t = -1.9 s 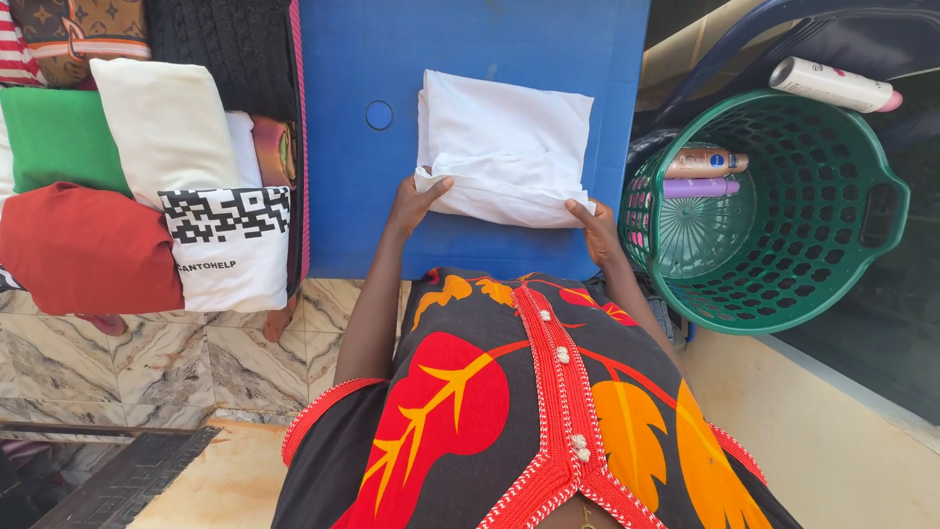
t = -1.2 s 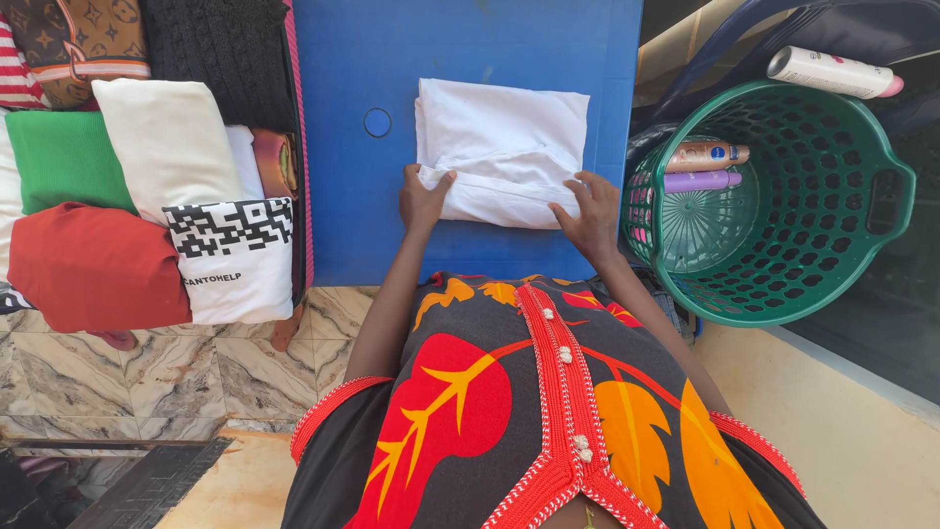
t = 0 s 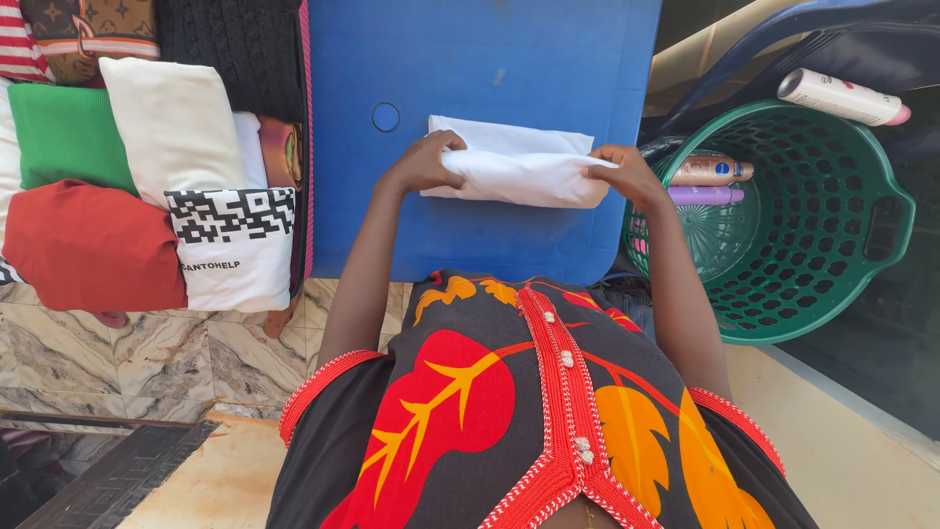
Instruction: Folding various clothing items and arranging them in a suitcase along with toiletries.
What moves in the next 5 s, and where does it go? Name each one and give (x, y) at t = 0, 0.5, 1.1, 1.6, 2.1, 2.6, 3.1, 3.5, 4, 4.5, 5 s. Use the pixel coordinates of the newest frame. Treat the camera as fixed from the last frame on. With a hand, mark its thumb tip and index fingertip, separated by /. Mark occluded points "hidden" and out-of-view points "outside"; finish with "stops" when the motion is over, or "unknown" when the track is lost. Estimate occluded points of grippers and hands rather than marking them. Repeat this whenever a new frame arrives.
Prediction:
white garment: (517, 169) (515, 159) (520, 164) (503, 158) (383, 198) (247, 249) (18, 343) outside outside outside outside
left hand: (456, 189)/(463, 148) (448, 123)/(434, 134) (456, 124)/(424, 142) (414, 133)/(423, 155) (301, 212)/(344, 201) (147, 284)/(197, 285) outside/(7, 383) outside outside outside/(0, 166) outside/(3, 173)
right hand: (582, 171)/(584, 168) (590, 143)/(593, 160) (590, 149)/(598, 168) (580, 129)/(573, 132) (395, 169)/(422, 180) (295, 184)/(300, 200) (11, 244)/(30, 239) outside outside outside outside

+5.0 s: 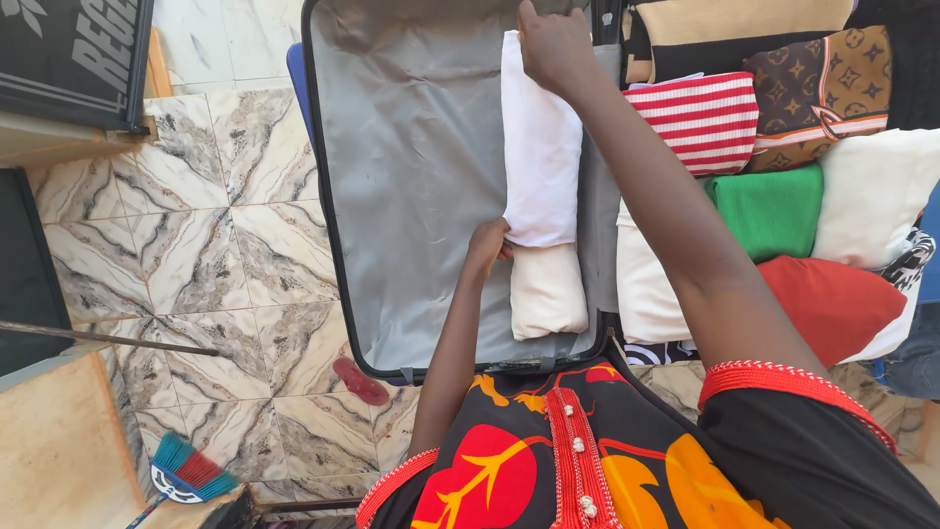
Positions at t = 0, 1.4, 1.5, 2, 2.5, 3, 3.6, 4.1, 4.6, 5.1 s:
white garment: (540, 143) (542, 124) (541, 124) (655, 176) stops
left hand: (503, 222)/(512, 236) (497, 208)/(500, 235) (493, 208)/(493, 227) (600, 249)/(598, 244) (846, 382)/(843, 378) (892, 416)/(883, 414) outside outside outside outside
right hand: (521, 34)/(529, 27) (500, 199)/(506, 191) (511, 219)/(512, 211) (683, 317)/(657, 313) outside/(917, 450) outside (937, 339)/(912, 338) outside outside (918, 226)/(901, 232)

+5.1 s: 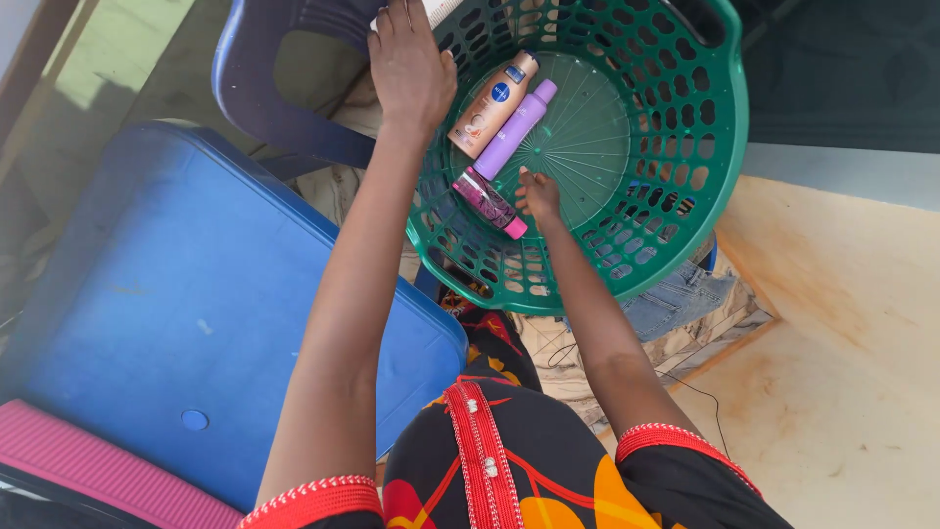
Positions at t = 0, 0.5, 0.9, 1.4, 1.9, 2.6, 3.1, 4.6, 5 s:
white Dove spray can with pink cap: (438, 7) (523, 55) (553, 149) (517, 165) (409, 256) outside outside outside outside
purple spray can: (514, 131) (534, 148) (527, 179) (522, 243) (483, 280) (265, 483) outside (70, 477) (70, 467)
pink patterned bottle: (489, 203) (489, 203) (489, 203) (556, 238) (564, 225) (307, 429) (19, 503) (51, 423) (51, 423)
left hand: (445, 52)/outside (505, 131)/(474, 88) (527, 222)/(527, 180) (511, 248)/(516, 202) (442, 338)/(465, 276) outside/(229, 525) outside outside outside
right hand: (520, 169)/(519, 182) (513, 160)/(525, 168) (535, 221)/(532, 202) (528, 219)/(541, 212) (554, 232)/(567, 223) (272, 474)/(274, 445) outside (54, 515)/(36, 517) outside

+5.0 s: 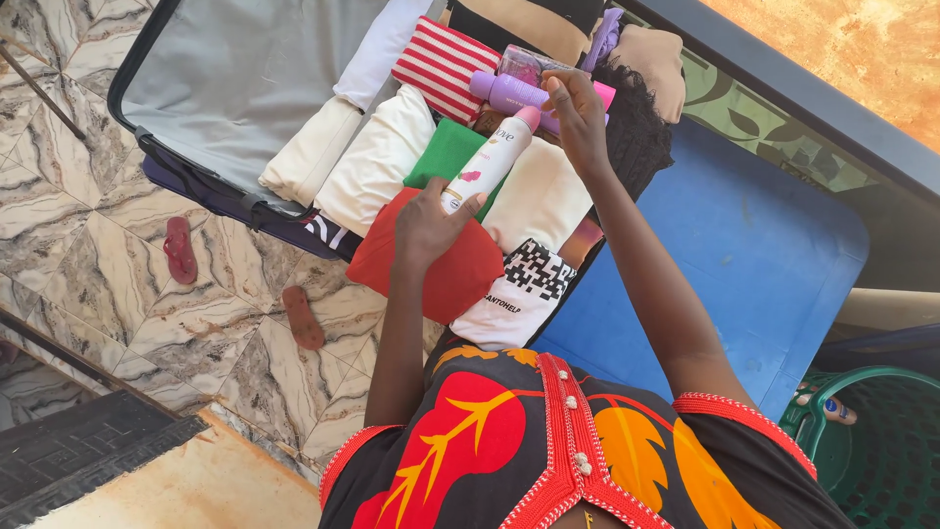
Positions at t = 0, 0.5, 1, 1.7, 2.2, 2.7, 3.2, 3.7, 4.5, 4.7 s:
white Dove spray can with pink cap: (489, 162) (499, 170) (498, 190) (501, 163) (574, 215) stops
peach Nivea lotion bottle: (834, 408) (834, 408) (834, 408) (834, 408) (834, 408) (834, 408) (834, 408) (801, 421) outside (924, 404)
left hand: (488, 203)/(451, 198) (510, 200)/(479, 180) (489, 205)/(486, 179) (499, 204)/(481, 176) (686, 294)/(690, 276) (834, 450)/(826, 442) (851, 477)/(845, 470) (848, 466)/(840, 460) outside/(939, 425) (927, 432)/(901, 387)
right hand: (553, 82)/(544, 77) (487, 140)/(488, 112) (488, 144)/(502, 131) (640, 178)/(620, 168) (819, 352)/(765, 330) (904, 487)/(857, 458) (793, 440)/(777, 438) (768, 401)/(754, 407) (851, 458)/(863, 434) (816, 434)/(831, 414)

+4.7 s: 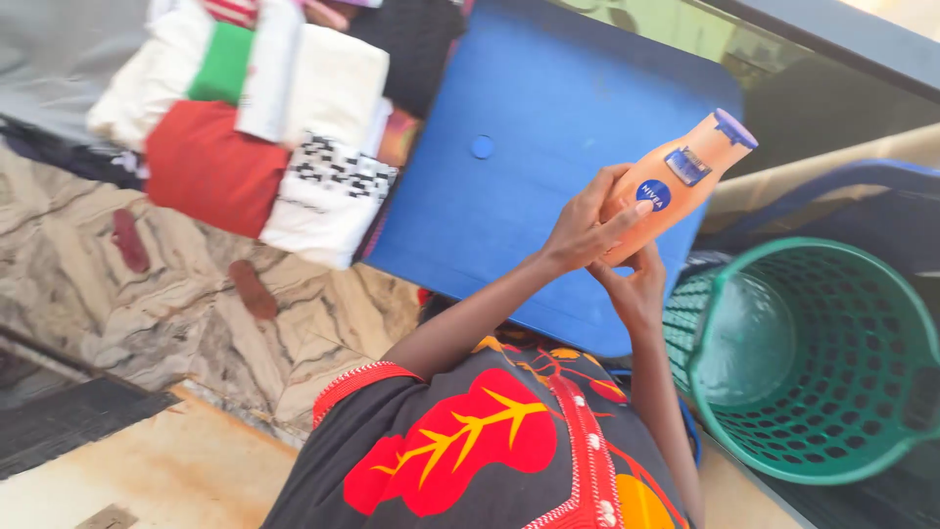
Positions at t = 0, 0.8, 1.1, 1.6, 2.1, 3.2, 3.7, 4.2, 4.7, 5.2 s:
peach Nivea lotion bottle: (665, 188) (232, 52) (252, 76) (222, 74) (222, 74) hidden hidden hidden hidden hidden
green plastic laundry basket: (805, 360) (805, 360) (805, 360) (805, 360) (805, 360) (778, 381) (739, 449) (655, 459) (669, 461) (648, 403)
left hand: (644, 211)/(634, 174) (223, 39)/(223, 57) (239, 55)/(252, 86) (209, 42)/(203, 32) (528, 214)/(530, 209) (623, 340)/(619, 339) (568, 350)/(565, 352) (484, 341)/(489, 349) (473, 342)/(479, 365) (453, 376)/(452, 376)
right hand: (586, 262)/(608, 239) (317, 174)/(335, 155) (358, 166)/(373, 154) (404, 164)/(409, 162) (662, 313)/(646, 305) (681, 432)/(682, 431) (630, 472)/(632, 473) (504, 512)/(513, 502) (547, 527)/(553, 510) (571, 430)/(568, 429)

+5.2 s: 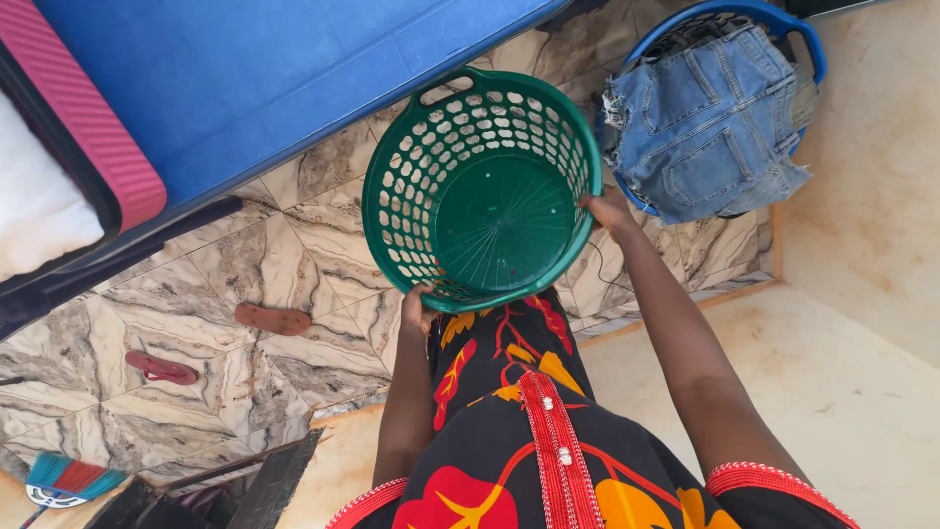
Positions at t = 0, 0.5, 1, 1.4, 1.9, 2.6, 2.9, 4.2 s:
green plastic laundry basket: (482, 191) (477, 105) (529, 182) stops
blue laundry basket of jeans: (715, 110) (715, 110) (715, 110) (715, 110) (715, 110) (669, 153) (663, 184) (558, 65)
light blue frayed denim shorts: (705, 129) (705, 129) (705, 129) (705, 129) (705, 129) (633, 204) (645, 234) (552, 86)
left hand: (431, 283)/(433, 281) (405, 221)/(391, 212) (441, 229)/(428, 222) (475, 255)/(474, 251) (498, 194)/(471, 171) (507, 171)/(489, 160) (517, 203)/(497, 199) (349, 49)/(332, 52)
right hand: (580, 200)/(580, 199) (518, 158)/(533, 149) (472, 181)/(489, 164) (597, 237)/(601, 238) (699, 231)/(742, 246) (699, 228)/(706, 228) (710, 241)/(708, 246) (765, 39)/(765, 69)

